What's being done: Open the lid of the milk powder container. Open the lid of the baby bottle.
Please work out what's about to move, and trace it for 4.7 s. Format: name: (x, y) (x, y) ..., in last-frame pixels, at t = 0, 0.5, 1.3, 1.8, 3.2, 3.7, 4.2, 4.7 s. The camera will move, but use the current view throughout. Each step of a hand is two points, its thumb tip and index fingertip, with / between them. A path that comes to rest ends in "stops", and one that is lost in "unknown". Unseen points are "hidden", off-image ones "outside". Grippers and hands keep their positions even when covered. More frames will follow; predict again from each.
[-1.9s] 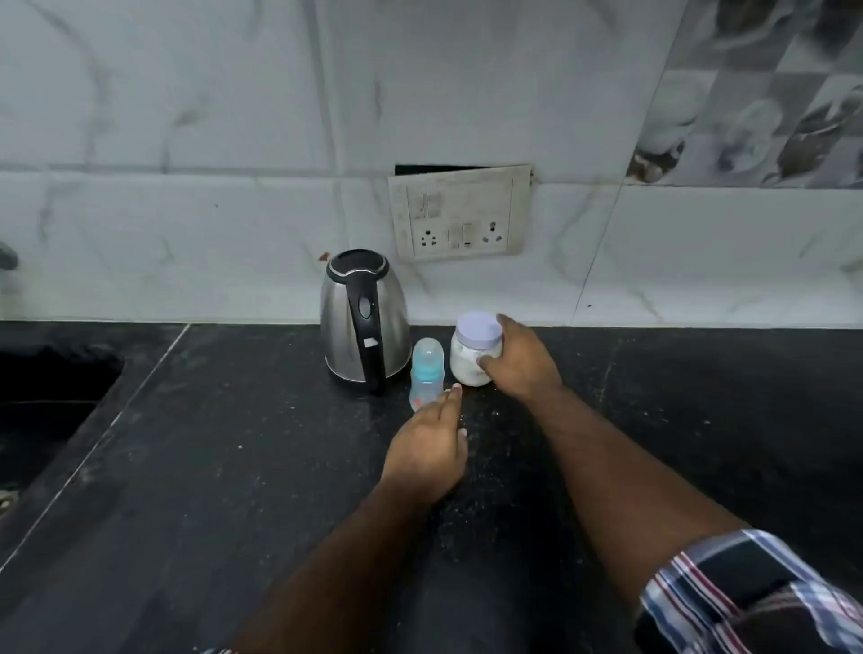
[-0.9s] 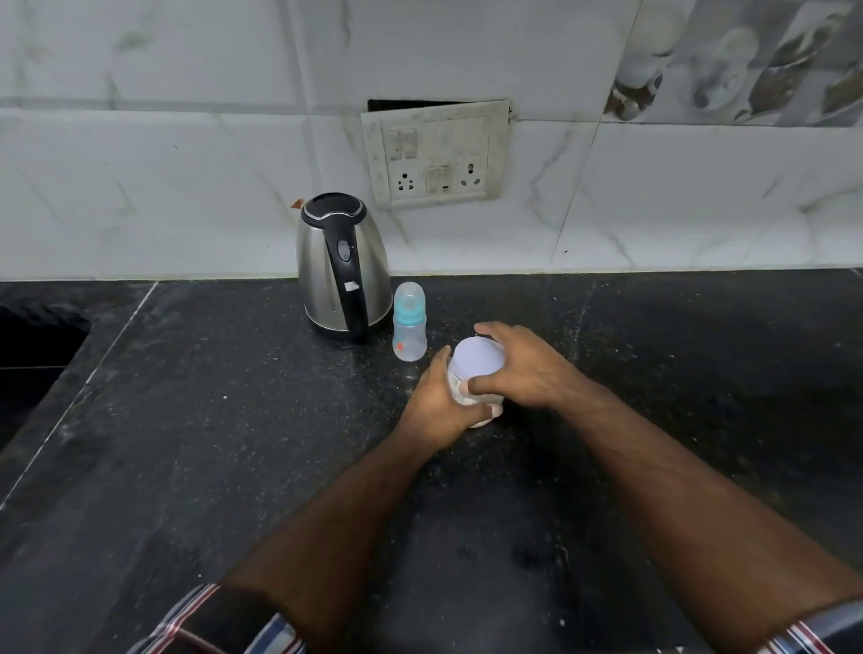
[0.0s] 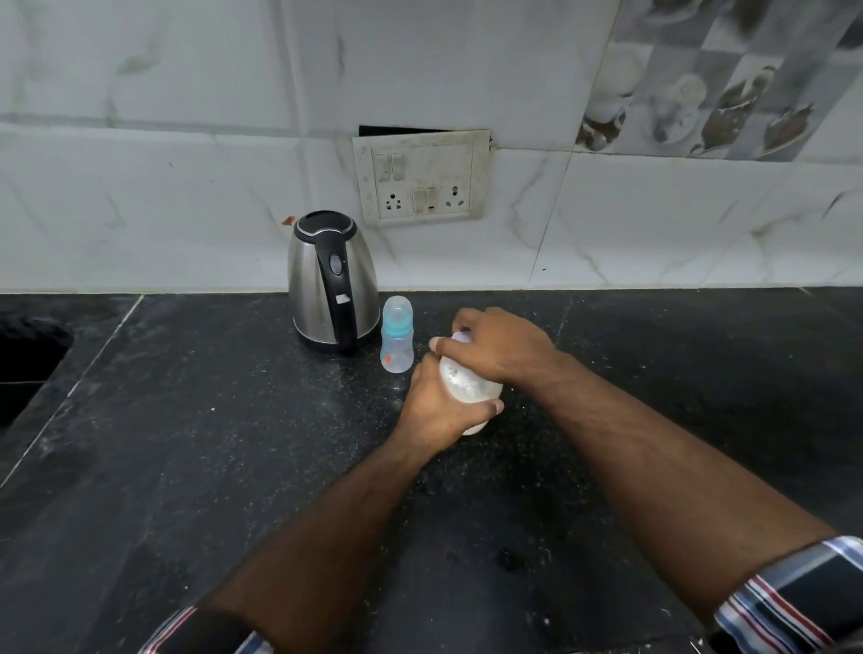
clear jar of milk powder: (471, 390) (468, 388) (468, 388) (469, 379) (492, 373) (484, 381) stops
lavender jar lid: (462, 338) (462, 334) (476, 345) (501, 326) (534, 377) (523, 386) stops
clear baby bottle: (396, 352) (396, 352) (396, 352) (396, 352) (396, 352) (396, 353) (403, 383) (399, 384)
blue bottle collar with teat: (396, 328) (396, 328) (396, 328) (396, 328) (396, 328) (393, 327) (410, 364) (402, 364)
clear bottle cap: (396, 310) (396, 310) (396, 310) (396, 310) (396, 310) (393, 310) (418, 342) (414, 343)
left hand: (503, 407)/(457, 350) (495, 405)/(454, 344) (493, 407)/(455, 350) (495, 403)/(455, 344) (499, 406)/(438, 348) (413, 399)/(383, 360) (427, 391)/(401, 356) (422, 403)/(406, 368)
right hand: (435, 340)/(453, 339) (438, 340)/(438, 336) (452, 356)/(437, 323) (498, 343)/(490, 300) (539, 364)/(544, 328) (398, 336)/(391, 291) (393, 350)/(406, 343) (416, 378)/(391, 351)

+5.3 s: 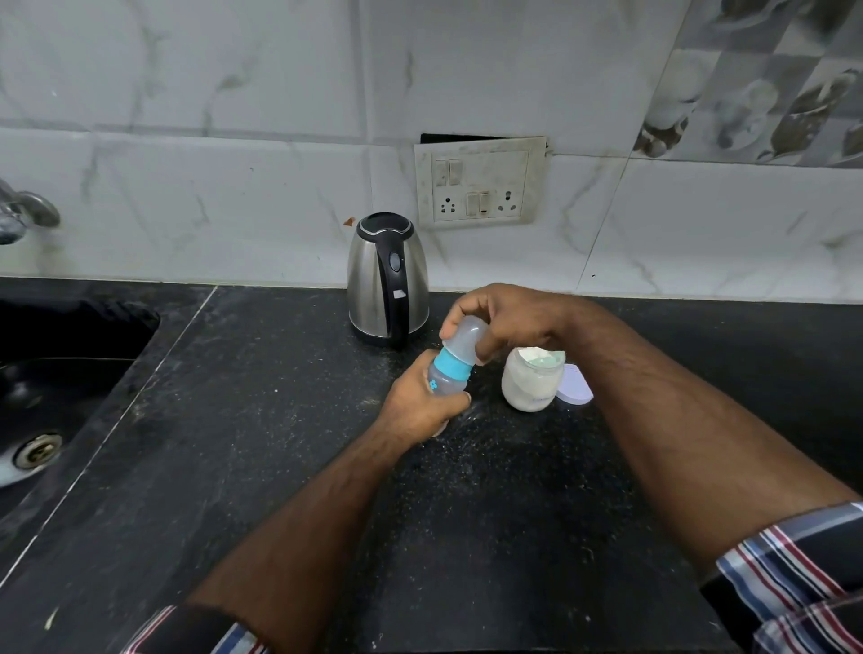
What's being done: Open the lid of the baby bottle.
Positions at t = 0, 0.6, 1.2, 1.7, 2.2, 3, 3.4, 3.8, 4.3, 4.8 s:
clear baby bottle: (444, 386) (441, 382) (444, 379) (443, 382) (449, 383) (440, 379) (421, 383) (416, 389) (422, 383) (430, 380)
blue bottle collar with teat: (452, 365) (446, 358) (450, 354) (454, 359) (458, 364) (475, 335) (463, 376) (462, 405) stops
clear bottle cap: (468, 336) (489, 374) (498, 362) (497, 322) (474, 348) (494, 332) (478, 373) (477, 388) (477, 406) (480, 403)
left hand: (468, 400)/(452, 366) (467, 390)/(450, 357) (467, 390)/(450, 351) (466, 397)/(446, 354) (470, 403)/(458, 367) (461, 398)/(441, 356) (444, 394)/(416, 359) (446, 394)/(416, 367) (455, 390)/(422, 358) (456, 389)/(423, 354)
right hand: (480, 359)/(446, 339) (440, 358)/(459, 362) (452, 359)/(446, 333) (463, 292)/(475, 300) (464, 387)/(452, 356) (462, 365)/(466, 326) (446, 394)/(462, 355) (452, 426)/(456, 381) (461, 434)/(463, 374) (507, 353)/(509, 347)

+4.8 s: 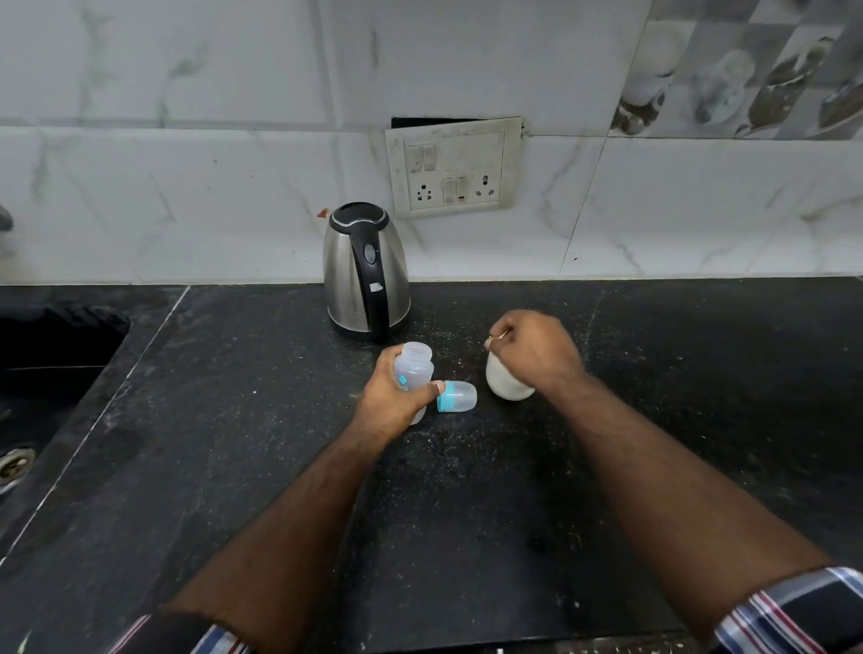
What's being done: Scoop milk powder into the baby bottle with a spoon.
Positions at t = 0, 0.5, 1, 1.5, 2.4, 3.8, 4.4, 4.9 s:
clear baby bottle: (413, 373) (425, 373) (431, 369) (438, 360) stops
left hand: (439, 382)/(404, 348) (449, 382)/(416, 350) (458, 378)/(429, 346) (466, 371)/(432, 333) (463, 370)/(429, 335) (464, 371)/(431, 336) stops
right hand: (489, 343)/(490, 336) (535, 340)/(528, 330) (536, 335)/(530, 332) (532, 342)/(533, 336) (548, 346)/(555, 336) (547, 349)/(555, 337) (552, 350)/(559, 337) (551, 341)/(560, 331)

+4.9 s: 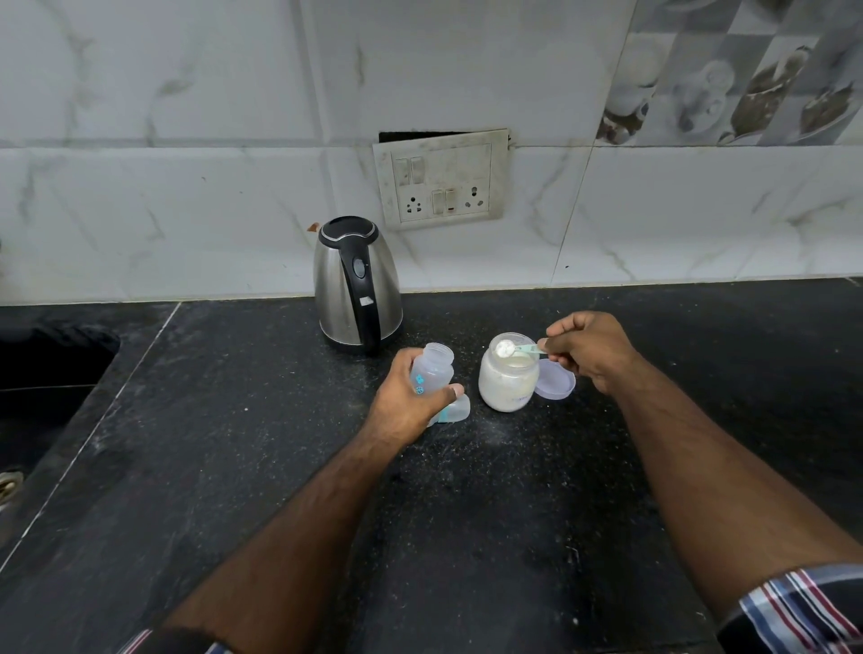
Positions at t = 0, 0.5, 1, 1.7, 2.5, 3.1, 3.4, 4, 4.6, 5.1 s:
clear baby bottle: (430, 376) (428, 375) (437, 369) stops
small pale green measuring spoon: (519, 349) (528, 350) (494, 325) (461, 340) (461, 334) (462, 331) (462, 330) (459, 328) (466, 312) (459, 327)
left hand: (457, 385)/(426, 351) (453, 387)/(425, 346) (464, 382)/(433, 350) (462, 378)/(430, 344) (465, 375)/(444, 342) stops
right hand: (543, 351)/(551, 341) (554, 354)/(562, 344) (524, 329)/(535, 315) (479, 334)/(484, 319) (473, 327)/(470, 322) (482, 327)/(470, 324) (484, 324)/(473, 321) (473, 313)/(464, 309) (496, 299)/(501, 286) (490, 320)/(486, 312)

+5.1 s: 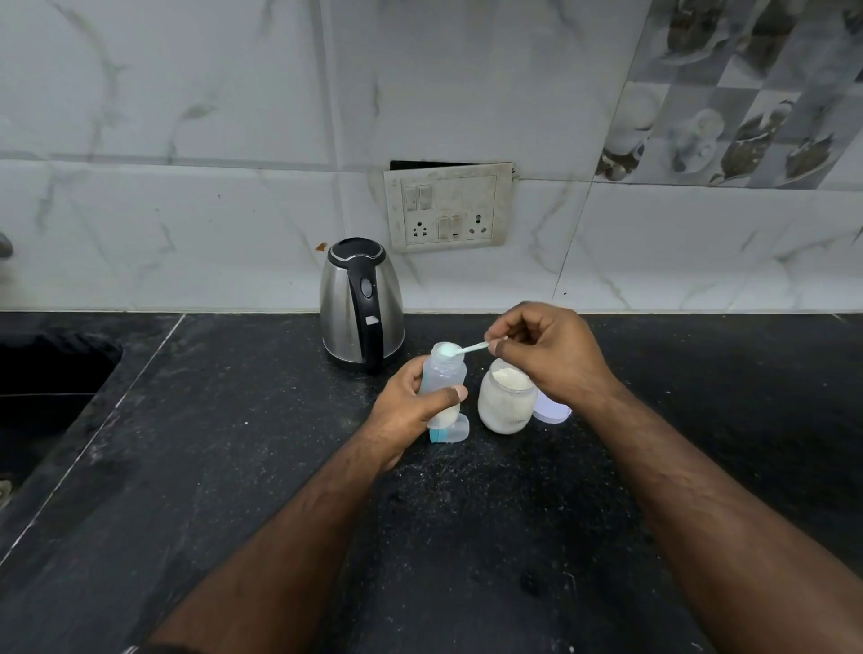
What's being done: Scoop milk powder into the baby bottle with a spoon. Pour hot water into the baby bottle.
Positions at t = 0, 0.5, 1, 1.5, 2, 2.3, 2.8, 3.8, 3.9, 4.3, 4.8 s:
clear baby bottle: (441, 384) (441, 388) (443, 396) (430, 396) (414, 398) (401, 412) (376, 422) (299, 414) (292, 413) (280, 426) (279, 455)
small pale green measuring spoon: (464, 349) (491, 327) (516, 372) (509, 376) (517, 382) stops
steel electric kettle: (361, 305) (361, 305) (361, 305) (361, 305) (361, 305) (361, 305) (361, 305) (343, 314) (338, 321) (328, 375) (338, 462)
left hand: (465, 391)/(447, 357) (464, 396)/(447, 362) (467, 406)/(452, 373) (453, 404)/(435, 373) (436, 402)/(413, 372) (421, 419)/(401, 391) (397, 430)/(374, 402) (314, 423)/(299, 398) (308, 422)/(293, 396) (297, 436)/(283, 405) (292, 469)/(290, 428)
right hand: (494, 343)/(491, 335) (526, 334)/(531, 324) (527, 368)/(528, 364) (520, 376)/(515, 378) (505, 348)/(506, 349) (452, 420)/(446, 389) (429, 408)/(432, 369) (352, 290)/(355, 326) (356, 294)/(357, 337) (379, 339)/(369, 389) (421, 411)/(407, 452)

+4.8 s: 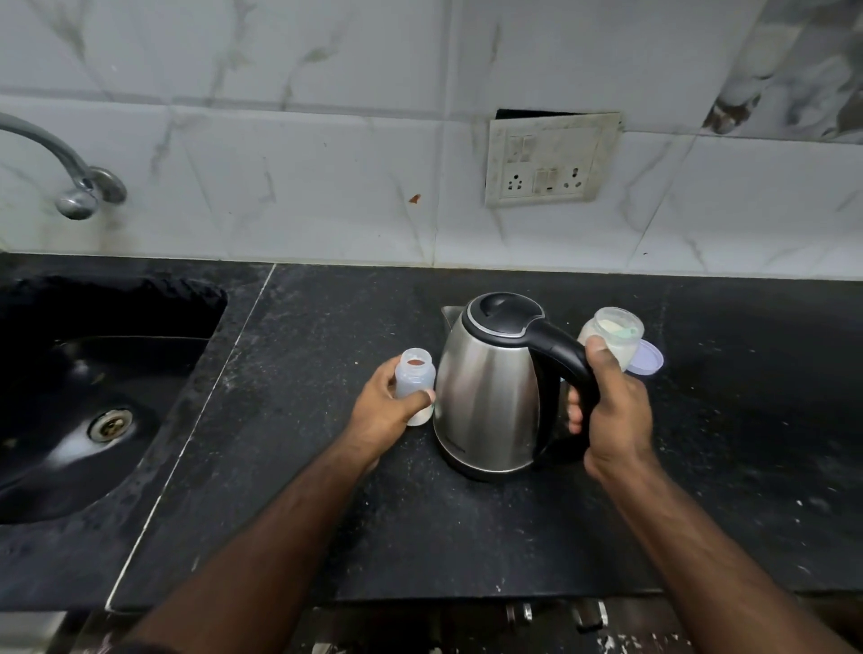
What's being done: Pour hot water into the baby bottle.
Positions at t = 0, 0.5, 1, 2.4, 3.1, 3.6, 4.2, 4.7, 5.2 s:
clear baby bottle: (414, 386) (433, 386) (430, 389) (405, 384) (401, 384) stops
steel electric kettle: (498, 386) (529, 404) (533, 397) (515, 384) (509, 382) stops
left hand: (433, 397)/(418, 363) (445, 405)/(435, 361) (443, 409)/(439, 363) (413, 405)/(418, 355) (408, 405)/(411, 357) (406, 407)/(410, 359) (405, 406)/(407, 359) stops
right hand: (592, 338)/(570, 377) (630, 332)/(613, 378) (613, 301)/(589, 343) (557, 271)/(572, 329) (548, 270)/(571, 329) (545, 270)/(569, 328) (540, 268)/(567, 327) (537, 269)/(560, 324) (534, 270)/(556, 324)

